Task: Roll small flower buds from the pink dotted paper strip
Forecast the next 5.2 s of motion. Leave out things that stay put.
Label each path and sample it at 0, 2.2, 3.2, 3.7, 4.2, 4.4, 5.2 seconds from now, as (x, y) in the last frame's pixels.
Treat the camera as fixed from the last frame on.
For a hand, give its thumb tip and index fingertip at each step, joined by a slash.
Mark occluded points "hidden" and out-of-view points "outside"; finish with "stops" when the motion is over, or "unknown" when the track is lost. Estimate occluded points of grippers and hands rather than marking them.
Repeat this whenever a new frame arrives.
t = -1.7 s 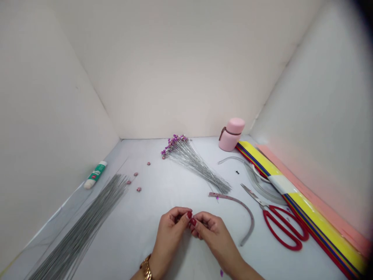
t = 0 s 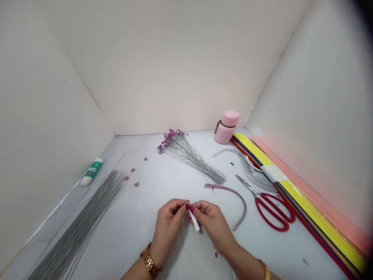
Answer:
pink dotted paper bud: (191, 213) (189, 205) (189, 206) (188, 208) (189, 213) (191, 213) (189, 220)
left hand: (187, 205)/(191, 206) (187, 205)/(189, 205) (189, 206)/(191, 204) (188, 206)/(191, 204) (191, 209)/(189, 204) (191, 211)/(193, 210) (189, 219)/(192, 219)
right hand: (191, 204)/(190, 213) (189, 206)/(189, 213) (190, 205)/(191, 215) (191, 210)/(191, 211) (191, 211)/(188, 213) (193, 211)/(191, 216) (191, 217)/(190, 220)

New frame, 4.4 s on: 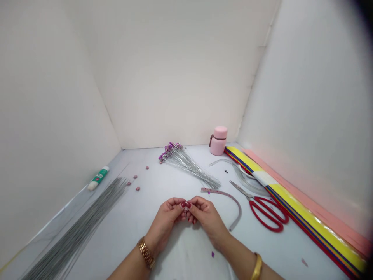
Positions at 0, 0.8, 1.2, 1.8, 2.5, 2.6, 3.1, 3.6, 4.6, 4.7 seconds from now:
pink dotted paper bud: (186, 206) (185, 214) (184, 208) (184, 209) (185, 210) stops
left hand: (187, 203)/(188, 205) (184, 211)/(188, 213) (184, 208)/(184, 205) (183, 208)/(185, 209) (184, 209)/(185, 209) (184, 209)/(185, 210) (183, 211)/(185, 211) stops
right hand: (188, 202)/(187, 210) (186, 210)/(186, 215) (186, 211)/(186, 207) (187, 214)/(184, 212) (187, 209)/(188, 213) (187, 209)/(188, 213) (187, 211)/(189, 214) (186, 212)/(188, 208) (185, 208)/(188, 216) (186, 206)/(188, 215)

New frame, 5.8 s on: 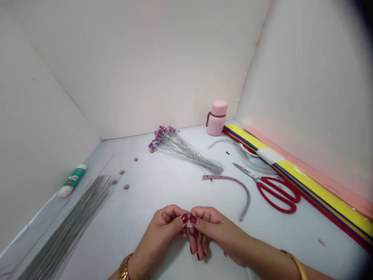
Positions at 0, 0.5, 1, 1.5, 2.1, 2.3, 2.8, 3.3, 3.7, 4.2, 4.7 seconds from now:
left hand: (190, 215)/(191, 225) (186, 213)/(190, 221) (187, 216)/(189, 228) (188, 212)/(192, 220) (187, 216)/(190, 221) (188, 220)/(188, 219) (188, 216)/(189, 218) (186, 213)/(184, 224) (189, 214)/(188, 219) (188, 212)/(191, 221) (189, 217)/(194, 217)
right hand: (190, 215)/(191, 233) (190, 219)/(190, 237) (188, 224)/(187, 243) (190, 216)/(193, 229) (187, 216)/(192, 231) unknown

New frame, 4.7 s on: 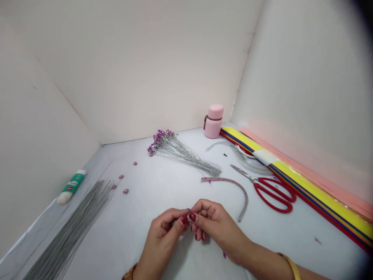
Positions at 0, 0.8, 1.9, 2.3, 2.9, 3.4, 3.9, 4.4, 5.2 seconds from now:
left hand: (188, 219)/(193, 219) (185, 221)/(190, 216) (184, 225)/(189, 226) (184, 222)/(190, 225) (184, 215)/(188, 214) (185, 222)/(190, 219) (185, 221)/(188, 221) (184, 216)/(188, 213) (184, 220)/(189, 220)
right hand: (189, 215)/(193, 220) (192, 218)/(184, 215) (192, 220)/(182, 221) (191, 220)/(182, 221) (190, 216)/(183, 218) (192, 217)/(183, 216) (191, 219)/(184, 220) (191, 214)/(186, 214) (192, 217)/(185, 219)

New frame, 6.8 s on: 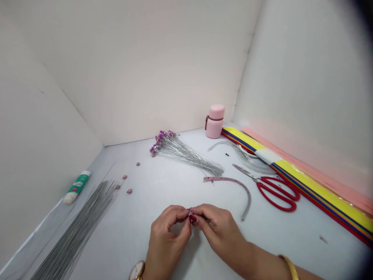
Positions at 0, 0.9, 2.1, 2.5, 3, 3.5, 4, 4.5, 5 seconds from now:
left hand: (189, 218)/(194, 218) (188, 218)/(195, 212) (185, 218)/(191, 214) (187, 218)/(191, 210) (188, 220)/(194, 218) (184, 216)/(191, 213) (184, 216)/(192, 212) (187, 219)/(192, 216) (186, 218)/(191, 215)
right hand: (196, 217)/(187, 217) (193, 214)/(188, 216) (197, 214)/(187, 208) (196, 211)/(189, 212) (197, 218)/(186, 216) (197, 212)/(187, 207) (197, 216)/(186, 210) (197, 214)/(189, 211) (195, 213)/(188, 215)

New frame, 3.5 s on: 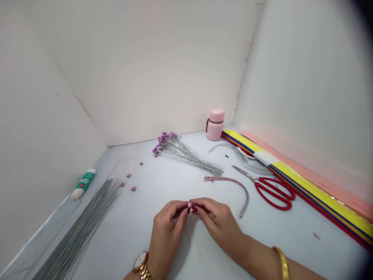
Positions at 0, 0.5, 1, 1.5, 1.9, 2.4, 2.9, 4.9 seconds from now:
pink dotted paper bud: (190, 205) (191, 207) (191, 208) (189, 207) (175, 195) (133, 181) stops
bundle of pink dotted paper strips: (240, 184) (240, 184) (240, 184) (240, 184) (240, 184) (235, 185) (220, 197) (251, 176)
left hand: (186, 211)/(191, 208) (185, 212)/(193, 208) (188, 214)/(193, 212) (187, 214)/(192, 211) (172, 200)/(173, 194) (176, 215)/(186, 208) (180, 214)/(188, 211) (176, 203)/(175, 213)
right hand: (198, 207)/(189, 203) (198, 211)/(187, 205) (197, 210)/(190, 207) (196, 209)/(189, 210) (196, 208)/(192, 215) (210, 190)/(208, 184) (207, 197)/(209, 201) (250, 160)/(262, 150)

